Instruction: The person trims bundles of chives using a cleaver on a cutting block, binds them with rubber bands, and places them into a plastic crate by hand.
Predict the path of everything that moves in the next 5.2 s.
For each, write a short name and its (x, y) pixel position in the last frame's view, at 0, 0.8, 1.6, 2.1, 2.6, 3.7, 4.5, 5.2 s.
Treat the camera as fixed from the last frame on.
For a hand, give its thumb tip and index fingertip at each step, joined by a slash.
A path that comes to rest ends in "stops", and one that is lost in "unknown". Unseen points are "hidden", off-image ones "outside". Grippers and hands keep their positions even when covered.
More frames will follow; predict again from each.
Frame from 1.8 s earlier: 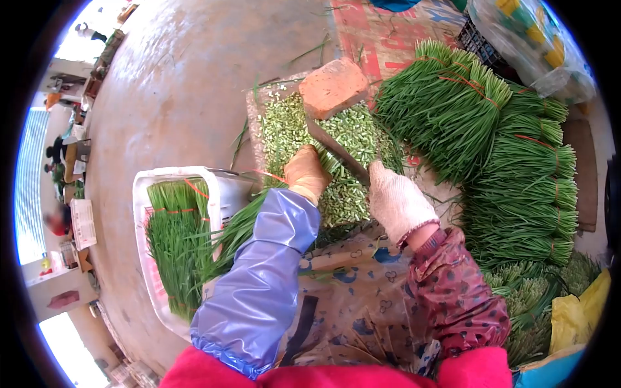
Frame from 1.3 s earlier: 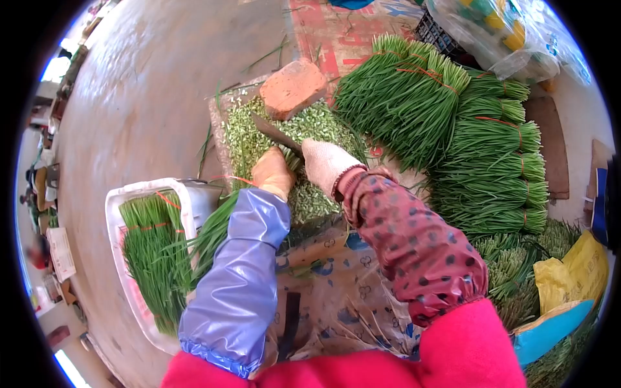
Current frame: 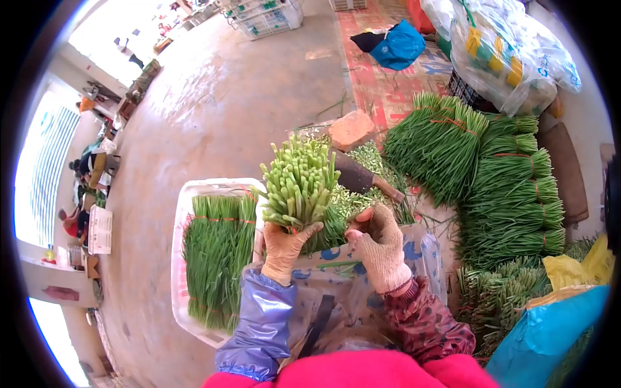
bundle of chives with red band: (301, 199) (277, 250) (278, 262) (308, 270) (304, 281) (306, 245) (272, 269) (253, 282)
left hand: (319, 226)/(297, 197) (307, 278)/(278, 248) (253, 288)/(263, 254) (309, 280)/(284, 249) (304, 281)/(293, 261) (272, 270)/(318, 248) (263, 312)/(254, 265) (238, 278)/(238, 269)
right hand: (352, 226)/(356, 219) (304, 304)/(301, 289) (331, 296)/(321, 295) (347, 300)/(342, 289) (410, 236)/(395, 247) (350, 331)/(319, 300) (297, 295)/(287, 289) (343, 263)/(342, 259)

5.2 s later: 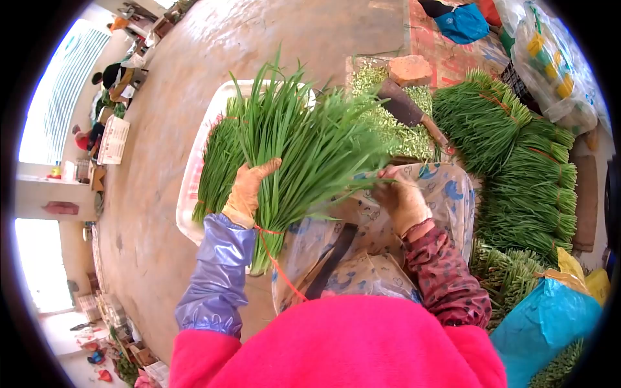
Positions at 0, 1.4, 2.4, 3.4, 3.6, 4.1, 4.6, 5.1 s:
bundle of chives with red band: (291, 170) (292, 172) (301, 158) (295, 169) (294, 163) (293, 166) stops
left hand: (277, 160)/(278, 155) (279, 156)/(280, 151) (291, 168)/(284, 157) stops
right hand: (390, 173)/(390, 170) (326, 203)/(323, 207) (324, 209)/(316, 194) (311, 199)/(320, 182) (317, 182)/(313, 163) (318, 206)/(314, 183) (318, 175)/(320, 170) (322, 227)/(324, 221)

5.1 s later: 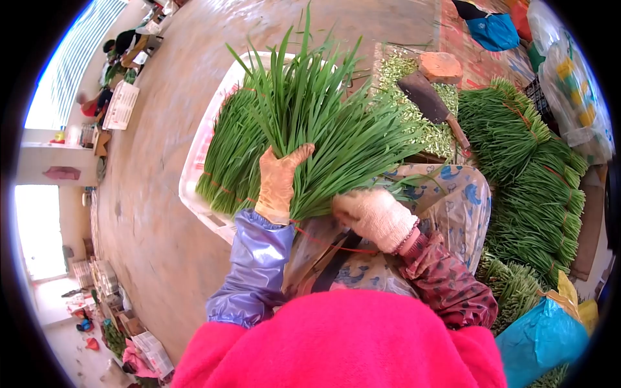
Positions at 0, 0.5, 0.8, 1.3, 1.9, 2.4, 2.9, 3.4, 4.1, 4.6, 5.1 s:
bundle of chives with red band: (315, 147) (317, 146) (313, 132) (304, 144) (309, 144) (311, 146) (307, 148) (308, 149) (302, 152) (305, 158) (306, 149)
left hand: (313, 147)/(303, 135) (311, 141)/(309, 133) (302, 141)/(298, 130) (290, 136)/(291, 128) (296, 141)/(291, 132) (294, 140)/(289, 131) (292, 140)/(286, 131) (297, 143)/(287, 133) (290, 149)/(288, 139) (273, 144)/(273, 138) (285, 144)/(284, 136)
right hand: (342, 216)/(344, 209) (339, 257)/(334, 244) (332, 192)/(323, 168) (356, 156)/(356, 138) (339, 165)/(349, 159) (356, 202)/(347, 195) (335, 174)/(334, 156) (330, 164)/(336, 152) (315, 174)/(311, 173) (361, 220)/(370, 211) (316, 189)/(327, 183)

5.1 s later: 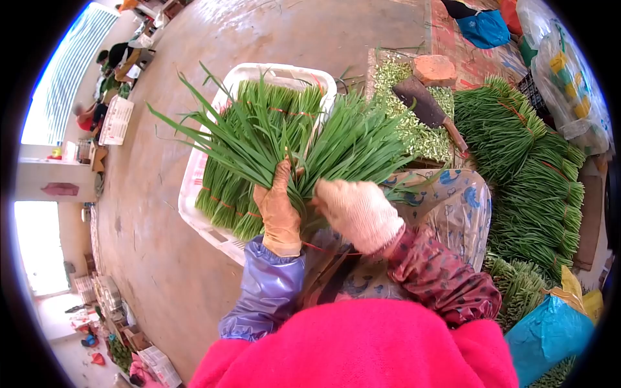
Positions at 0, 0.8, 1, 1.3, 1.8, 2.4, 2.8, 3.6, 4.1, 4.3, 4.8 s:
bundle of chives with red band: (306, 165) (356, 196) (360, 204) (362, 197) (332, 182) (327, 186) (328, 182) (335, 184) (323, 173) stops
left hand: (285, 161)/(282, 152) (368, 246)/(381, 204) (336, 212)/(329, 147) (348, 172)/(338, 150) (312, 155)/(299, 146) (302, 156)/(291, 148) (320, 161)/(306, 149) (315, 158)/(303, 147) (302, 151)/(298, 146) (299, 151)/(295, 145) (304, 153)/(297, 147)
right hand: (318, 204)/(329, 198) (386, 177)/(372, 163) (388, 171)/(370, 164) (398, 165)/(383, 163) (429, 158)/(430, 145) (358, 240)/(356, 211) (377, 169)/(380, 163) (446, 163)/(441, 164) (360, 205)/(356, 188) (343, 203)/(341, 182) (362, 155)/(365, 140)

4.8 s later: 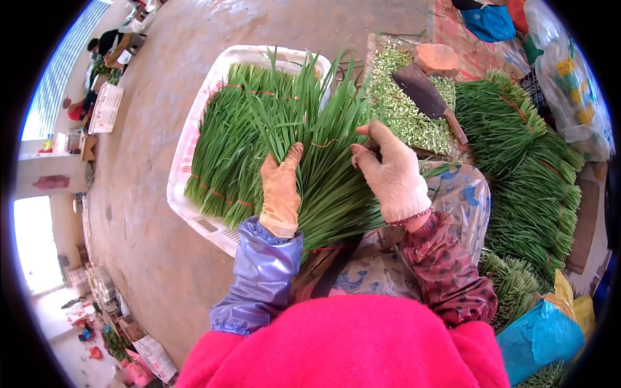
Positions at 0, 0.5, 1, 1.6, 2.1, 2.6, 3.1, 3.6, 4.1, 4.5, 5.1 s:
bundle of chives with red band: (320, 165) (328, 172) (329, 170) (356, 186) (308, 172) (332, 193) (331, 194) (331, 198) (328, 196) (313, 200) (300, 200)
left hand: (298, 143)/(291, 136) (305, 143)/(299, 136) (311, 143)/(305, 133) (344, 185)/(328, 124) (293, 149)/(287, 127) (326, 225)/(361, 187) (330, 229)/(345, 186) (333, 229)/(349, 187) (334, 231)/(349, 187) (351, 239)/(373, 215) (267, 248)/(265, 232)
right hand: (362, 149)/(367, 133) (439, 106)/(439, 100) (367, 162)/(366, 157) (461, 138)/(462, 140) (352, 218)/(343, 187) (442, 191)/(442, 176) (406, 204)/(409, 202) (425, 211)/(424, 216) (408, 209)/(407, 209) (407, 190)/(410, 179) (361, 215)/(365, 186)

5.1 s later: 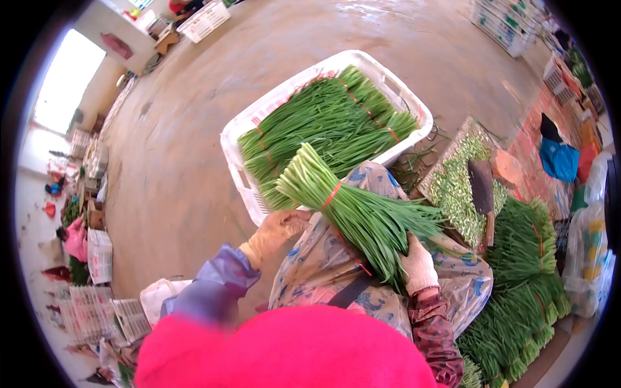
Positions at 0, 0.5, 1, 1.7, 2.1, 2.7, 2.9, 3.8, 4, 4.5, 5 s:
bundle of chives with red band: (357, 211) (370, 201) (443, 224) (427, 222) (397, 206) (430, 215) (418, 204) (337, 135) (353, 140) (360, 128) (358, 124)
left hand: (309, 232)/(312, 218) (344, 178)/(358, 164) (420, 271)/(431, 197) (421, 250)/(440, 209) (399, 193)/(399, 171) (445, 234)/(435, 175) (447, 216)/(441, 160) (344, 123)/(347, 110) (362, 127)/(364, 112) (373, 139)/(388, 129) (381, 138)/(385, 139)
right hand: (394, 252)/(408, 232) (403, 274)/(410, 260) (417, 233)/(475, 203) (413, 265)/(457, 217) (437, 285)/(445, 265) (434, 186)/(491, 158) (440, 204)/(491, 164) (408, 256)/(411, 252) (411, 249)/(414, 245) (412, 245)/(415, 245) unknown

